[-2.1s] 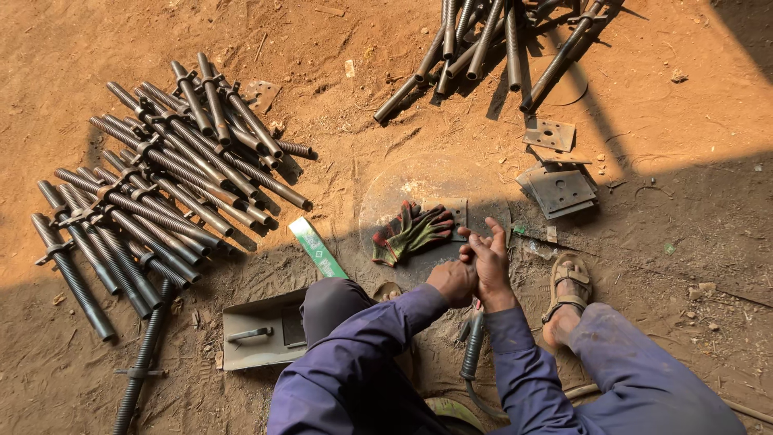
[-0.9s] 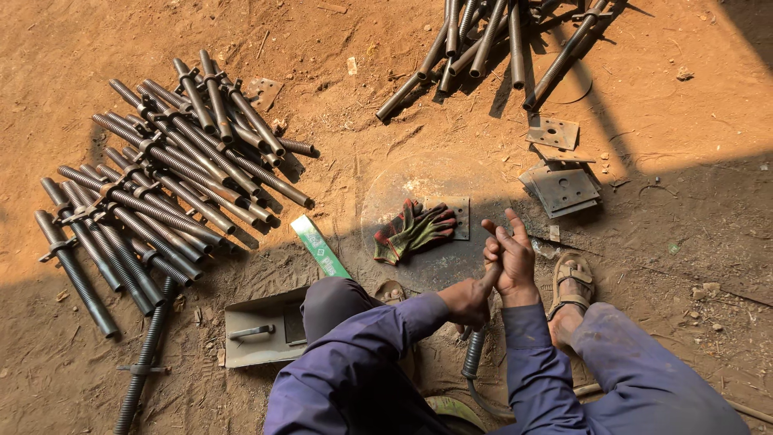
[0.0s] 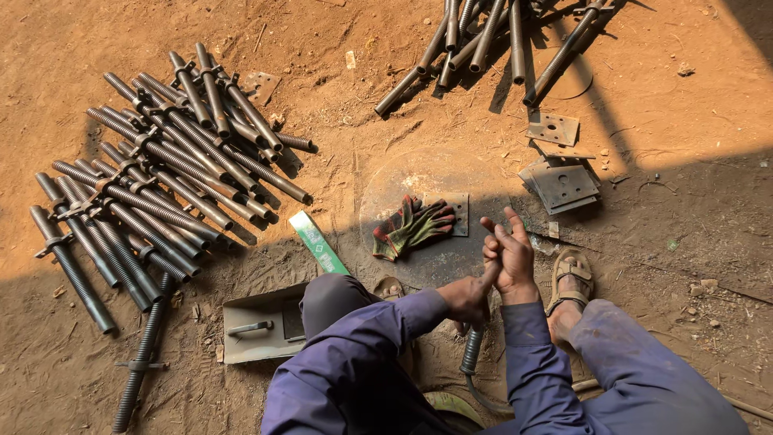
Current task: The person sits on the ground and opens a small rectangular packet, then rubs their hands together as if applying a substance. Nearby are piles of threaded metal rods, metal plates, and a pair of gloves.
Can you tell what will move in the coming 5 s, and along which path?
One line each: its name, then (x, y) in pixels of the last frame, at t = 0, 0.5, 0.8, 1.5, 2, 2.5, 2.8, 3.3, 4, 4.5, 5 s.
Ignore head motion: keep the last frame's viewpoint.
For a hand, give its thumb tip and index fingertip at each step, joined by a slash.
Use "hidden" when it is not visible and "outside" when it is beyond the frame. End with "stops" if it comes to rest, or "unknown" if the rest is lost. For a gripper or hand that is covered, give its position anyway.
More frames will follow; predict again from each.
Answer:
left hand: (477, 314)/(486, 275) (479, 306)/(488, 270) (534, 307)/(550, 290) (569, 320)/(585, 301) (550, 341)/(559, 332) (541, 352)/(543, 352) (532, 308)/(536, 299) (533, 315)/(535, 308) (534, 320)/(542, 307) (527, 334)/(537, 311) (526, 314)/(529, 302)
right hand: (498, 225)/(505, 205) (498, 227)/(505, 209) (569, 240)/(580, 228) (608, 258)/(616, 244) (597, 256)/(600, 238) (582, 261)/(590, 244) (554, 261)/(566, 245) (557, 257)/(565, 240) (568, 257)/(572, 241) (564, 258)/(567, 241) (553, 257)/(560, 242)

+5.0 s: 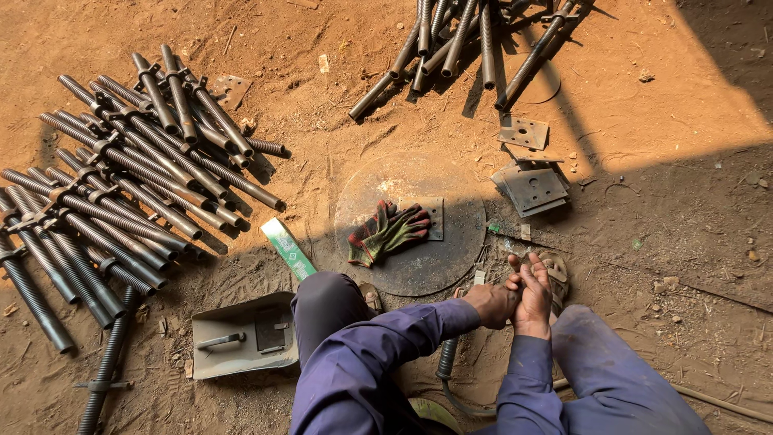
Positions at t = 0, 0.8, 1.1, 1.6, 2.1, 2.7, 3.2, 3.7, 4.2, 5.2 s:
left hand: (501, 318)/(503, 306) (508, 324)/(514, 305) (502, 340)/(525, 305) (506, 326)/(514, 311) stops
right hand: (526, 260)/(532, 245) (527, 261)/(531, 245) (543, 258)/(545, 245) (535, 260)/(539, 246) stops

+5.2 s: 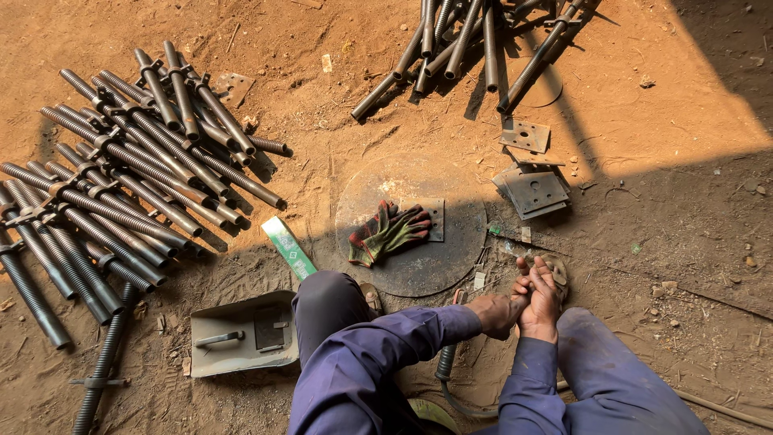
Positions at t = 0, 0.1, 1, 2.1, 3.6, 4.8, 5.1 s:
left hand: (506, 329)/(514, 310) (506, 324)/(511, 312) (501, 332)/(510, 314) (501, 347)/(521, 306) (423, 280)/(431, 266) (499, 324)/(499, 309) (500, 348)/(502, 334)
right hand: (536, 262)/(538, 249) (534, 261)/(536, 249) (528, 264)/(534, 248) (531, 262)/(538, 245) (498, 252)/(494, 238) (514, 254)/(515, 241) (525, 263)/(526, 246)

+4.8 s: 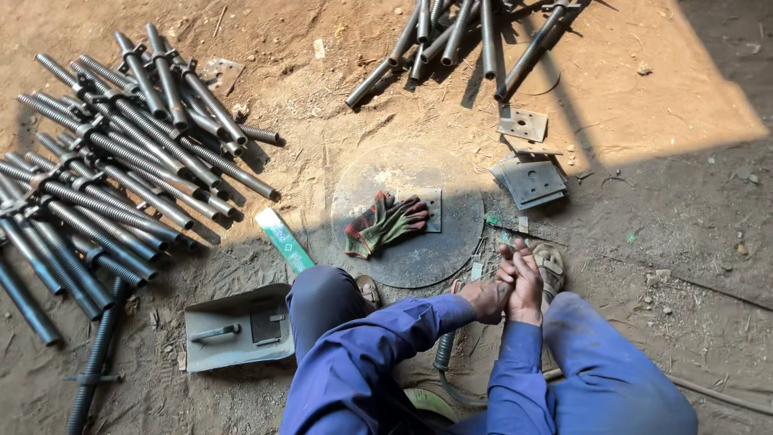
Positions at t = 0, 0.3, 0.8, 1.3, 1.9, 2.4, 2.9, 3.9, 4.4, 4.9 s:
left hand: (500, 311)/(500, 297) (502, 334)/(504, 320) (504, 304)/(508, 295) (498, 312)/(501, 297) (496, 311)/(498, 296) (498, 316)/(506, 295) (500, 316)/(504, 301) (502, 311)/(506, 296) stops

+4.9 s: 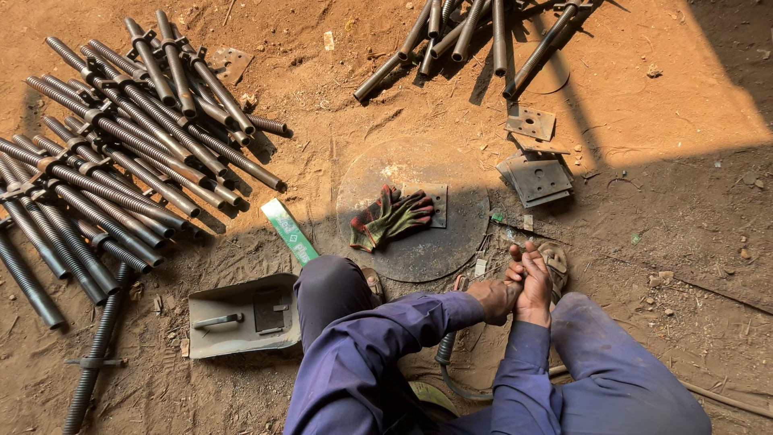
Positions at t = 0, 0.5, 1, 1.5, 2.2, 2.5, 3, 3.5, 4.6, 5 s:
left hand: (504, 311)/(510, 293) (506, 334)/(524, 301) (492, 330)/(517, 290) (488, 329)/(504, 305) (491, 311)/(497, 302) (500, 339)/(525, 298) (498, 339)/(521, 291) (497, 336)/(510, 312) (490, 287)/(492, 284) (477, 299)/(511, 278)
right hand: (527, 247)/(528, 234) (539, 248)/(538, 235) (537, 251)/(538, 231) (531, 251)/(534, 235) (515, 252)/(528, 234) (536, 252)/(543, 233) (539, 253)/(547, 233) (538, 249)/(547, 230) (528, 245)/(516, 233) (590, 275)/(555, 235)

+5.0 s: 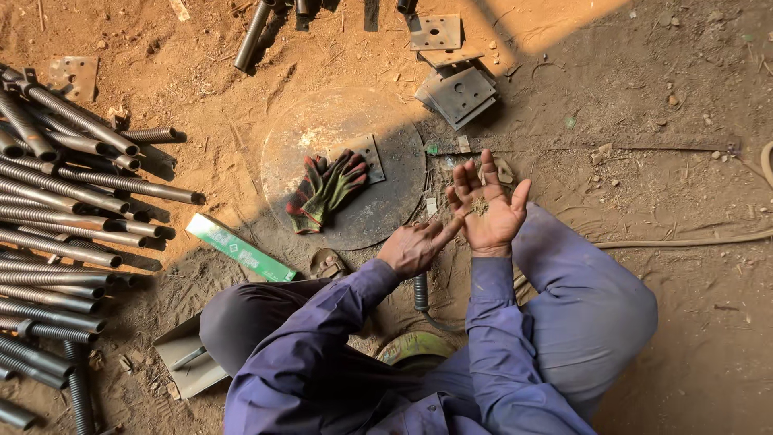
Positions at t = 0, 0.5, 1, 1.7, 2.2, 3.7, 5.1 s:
pinch of brown tobacco-like flakes: (479, 207) (472, 208) (462, 209) (466, 208) hidden hidden hidden
left hand: (434, 243)/(459, 212) (444, 240)/(463, 211) (458, 224)/(462, 220) (437, 221)/(446, 202) (451, 258)/(454, 235) (449, 270)/(462, 225) (455, 274)/(462, 243)
right hand: (532, 181)/(487, 152) (529, 183)/(482, 149) (517, 185)/(463, 149) (518, 183)/(473, 153) (471, 178)/(471, 155) stops

